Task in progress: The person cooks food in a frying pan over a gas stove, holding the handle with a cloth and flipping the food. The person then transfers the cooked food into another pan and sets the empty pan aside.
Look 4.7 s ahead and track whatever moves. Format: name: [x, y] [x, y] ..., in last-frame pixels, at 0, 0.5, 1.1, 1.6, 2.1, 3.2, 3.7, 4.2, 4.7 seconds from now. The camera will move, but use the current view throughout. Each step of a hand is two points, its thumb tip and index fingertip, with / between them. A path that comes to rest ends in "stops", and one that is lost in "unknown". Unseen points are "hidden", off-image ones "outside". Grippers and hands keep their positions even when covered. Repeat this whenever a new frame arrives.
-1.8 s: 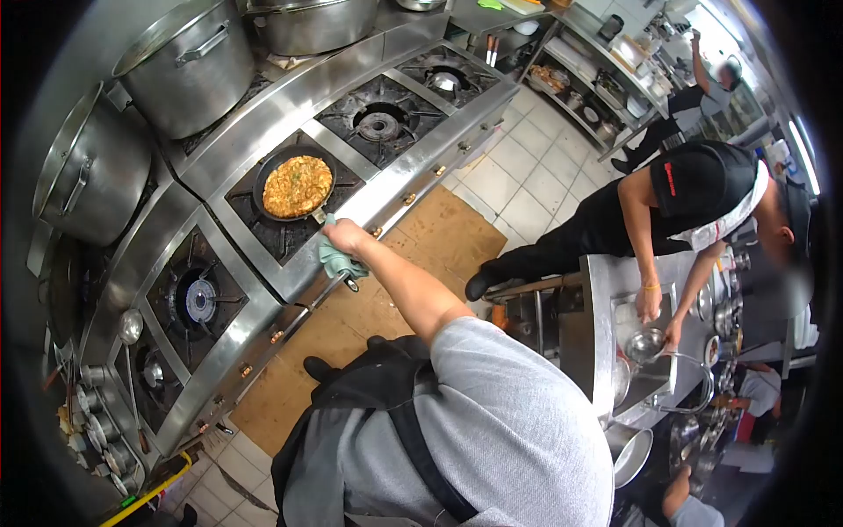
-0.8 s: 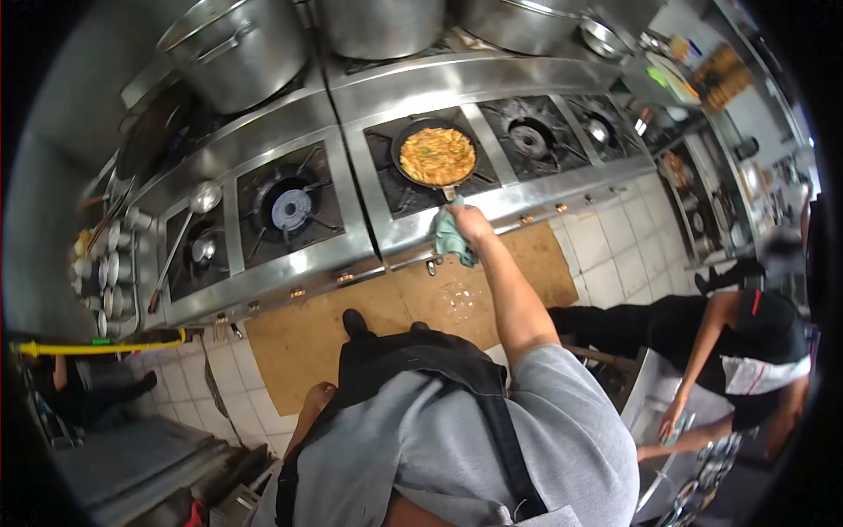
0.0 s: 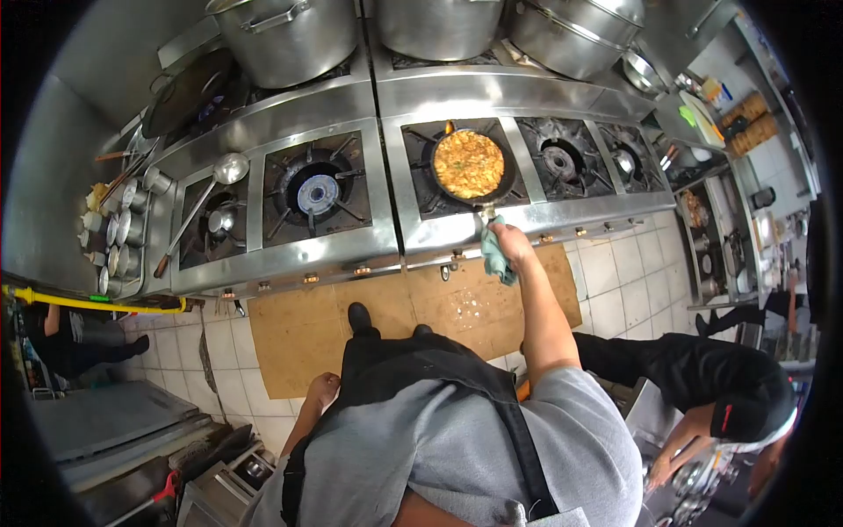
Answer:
green cloth: [497, 254] [483, 237] [483, 232] [505, 251] [490, 242] [498, 245] [496, 248] [485, 238] [497, 245]
right hand: [491, 219]/[484, 227] [486, 208]/[481, 219] [483, 201]/[477, 213] [497, 214]/[491, 224] [493, 213]/[488, 223] stops

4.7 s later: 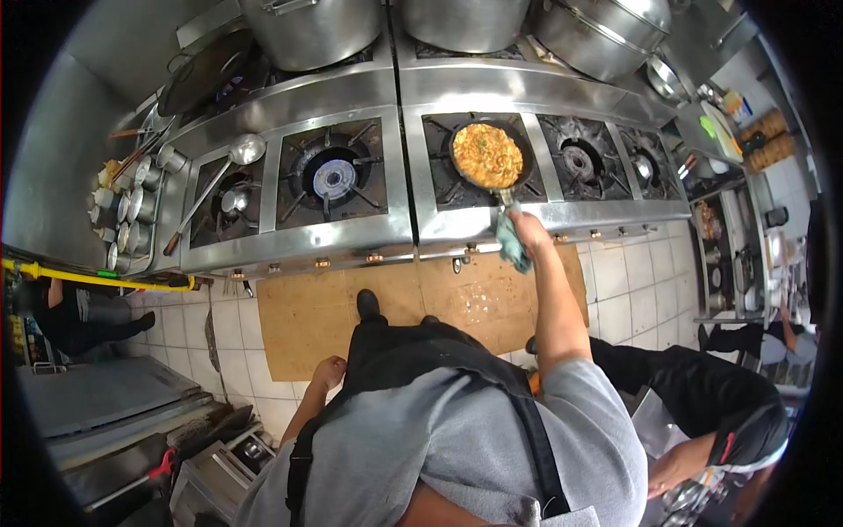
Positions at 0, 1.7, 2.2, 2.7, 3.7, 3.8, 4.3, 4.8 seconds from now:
black frying pan: [491, 155] [614, 217] [641, 200] [594, 226] [488, 151] stops
golden omelette: [487, 155] [608, 214] [645, 198] [593, 227] [487, 151] [487, 152] [488, 151] [489, 157]
green cloth: [512, 241] [597, 310] [604, 302] [570, 324] [503, 235] [503, 234] [498, 233] [496, 239]
left hand: [344, 359]/[344, 361] [366, 331]/[363, 332] unknown
right hand: [507, 208]/[500, 218] [612, 276]/[605, 280] [625, 270]/[616, 271] [583, 293]/[575, 298] [501, 201]/[496, 212] [502, 202]/[496, 212] [498, 204]/[490, 210] [500, 210]/[495, 217]

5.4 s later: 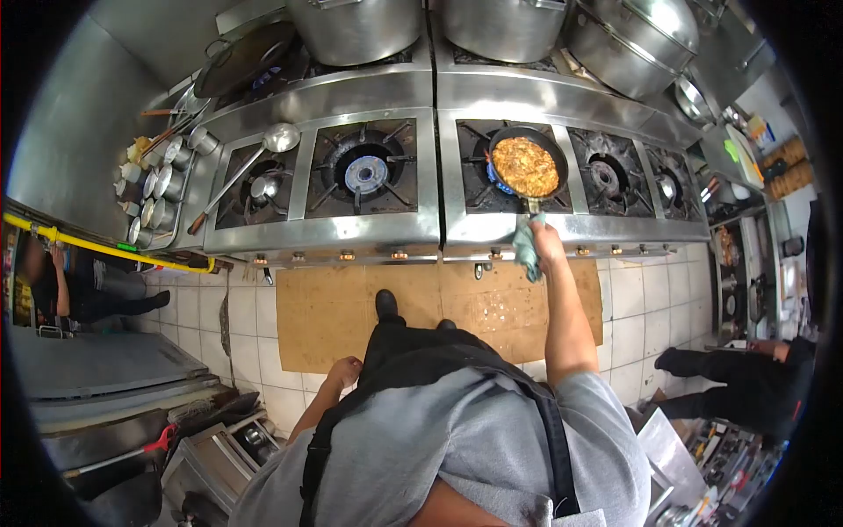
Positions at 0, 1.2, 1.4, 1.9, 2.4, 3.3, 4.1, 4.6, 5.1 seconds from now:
black frying pan: [527, 163] [519, 162] [520, 159] [520, 165] [519, 162] [517, 161] stops
golden omelette: [524, 166] [518, 159] [519, 161] [518, 165] [518, 160] [515, 163] [509, 161] [510, 151] [512, 158]
green cloth: [527, 248] [534, 251] [524, 239] [534, 250] [530, 239] [526, 241] [529, 241] [528, 247] [546, 242]
left hand: [359, 362]/[360, 363] [347, 361]/[348, 362] [352, 362]/[351, 361] [348, 364]/[349, 364] [353, 366]/[353, 364] [354, 361]/[355, 361] [359, 362]/[355, 364] [354, 359]/[354, 360] [437, 288]/[430, 289]

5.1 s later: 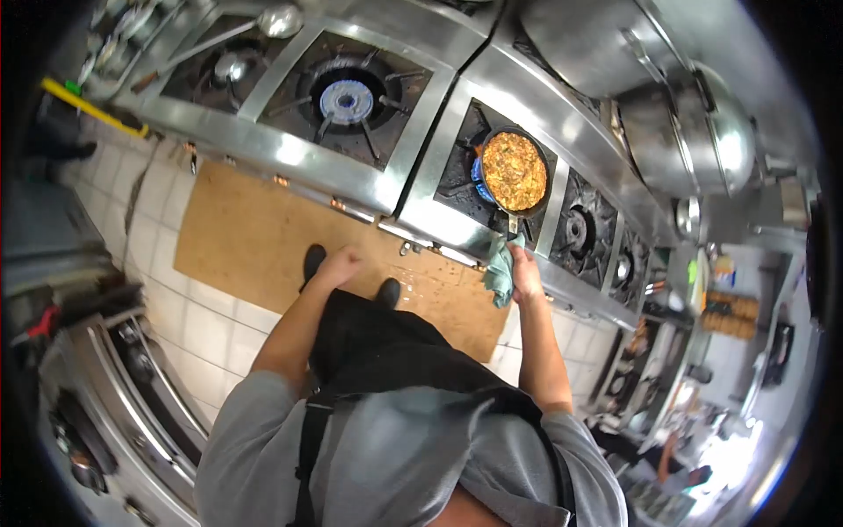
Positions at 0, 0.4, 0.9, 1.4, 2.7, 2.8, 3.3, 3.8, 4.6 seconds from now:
black frying pan: [514, 171] [505, 174] [505, 175] [505, 174] [209, 87] [183, 76] [147, 3] hidden outside
golden omelette: [514, 171] [531, 165] [531, 163] [530, 163] [298, 83] [269, 77] [208, 19] outside outside
green cloth: [501, 270] [501, 272] [503, 274] [503, 273] [261, 206] [226, 179] [155, 54] outside outside
left hand: [364, 258]/[355, 254] [442, 246]/[428, 241] [439, 248]/[430, 244] [436, 253]/[420, 243] [186, 318]/[185, 315] [168, 296]/[168, 294] [79, 120]/[79, 117] unknown
right hand: [510, 240]/[502, 244] [509, 241]/[496, 243] [512, 243]/[497, 244] [511, 243]/[498, 244] [250, 165]/[248, 173] [216, 140]/[216, 149] [158, 35]/[156, 43] outside outside

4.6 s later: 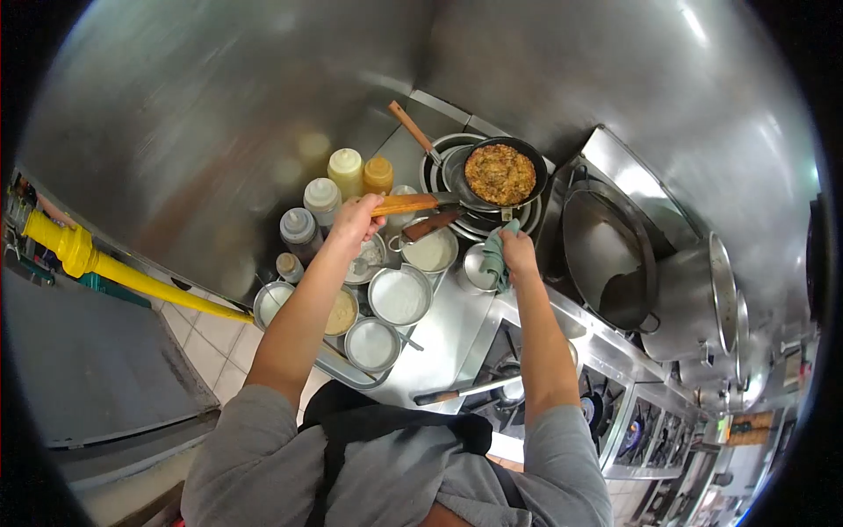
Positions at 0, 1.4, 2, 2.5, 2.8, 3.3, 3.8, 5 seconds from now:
black frying pan: [504, 173] [525, 127] [528, 81] outside [507, 129] [549, 226] [354, 440] [356, 395]
golden omelette: [499, 174] [480, 179] [483, 180] [483, 180] [483, 180] [483, 180] [483, 180] hidden
green cloth: [495, 256] [547, 189] [574, 154] [646, 99] [546, 198] [528, 344] [417, 513] [360, 449]
mesh strainer with wooden handle: [466, 177] [485, 179] [487, 182] [487, 182] [487, 182] [487, 182] [487, 182] hidden
left hand: [379, 194]/[382, 205] [392, 201]/[396, 213] [300, 279]/[298, 260] [333, 404]/[328, 406] [331, 433]/[317, 433] [344, 467]/[336, 465] [321, 509]/[312, 494] [300, 485]/[289, 475]
right hand: [503, 227]/[499, 231] [542, 197]/[551, 195] [575, 163]/[585, 159] [632, 96]/[649, 102] [542, 199]/[558, 196] [544, 312]/[531, 313] [417, 506]/[409, 493] [358, 433]/[361, 433]

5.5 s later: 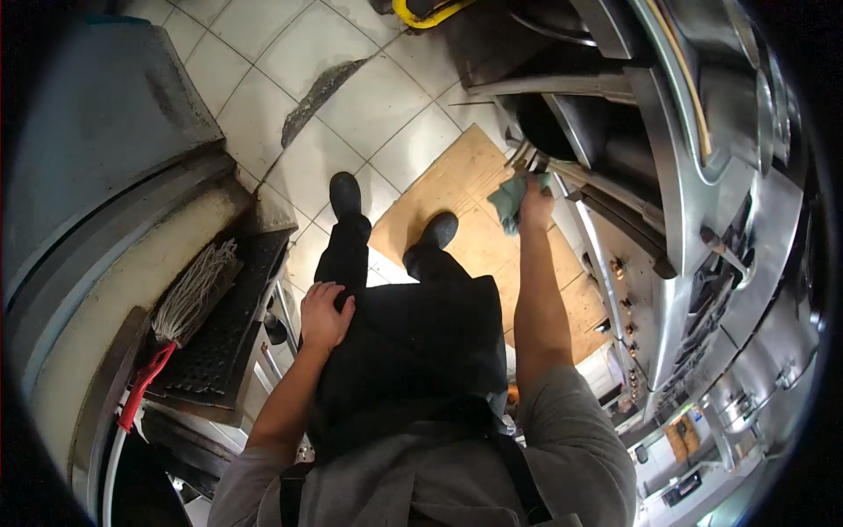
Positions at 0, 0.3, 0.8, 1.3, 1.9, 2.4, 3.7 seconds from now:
black frying pan: [543, 125] [525, 110] hidden hidden hidden hidden hidden
green cloth: [511, 202] [521, 169] [513, 217] [332, 230] [333, 194] [332, 179] [340, 285]
thin wooden chopstick: [469, 103] [469, 103] [469, 103] [469, 103] [469, 103] [439, 124] hidden
left hand: [349, 296]/[340, 285] [348, 294]/[339, 284] [356, 288]/[339, 261] [339, 248]/[329, 211] [336, 206]/[331, 184] [331, 192]/[327, 170] [346, 305]/[331, 259]
right hand: [532, 172]/[530, 178] [550, 142]/[545, 151] [525, 208]/[521, 203] [449, 163]/[458, 160] [462, 120]/[471, 112] [440, 126]/[444, 113] [680, 248]/[694, 225]

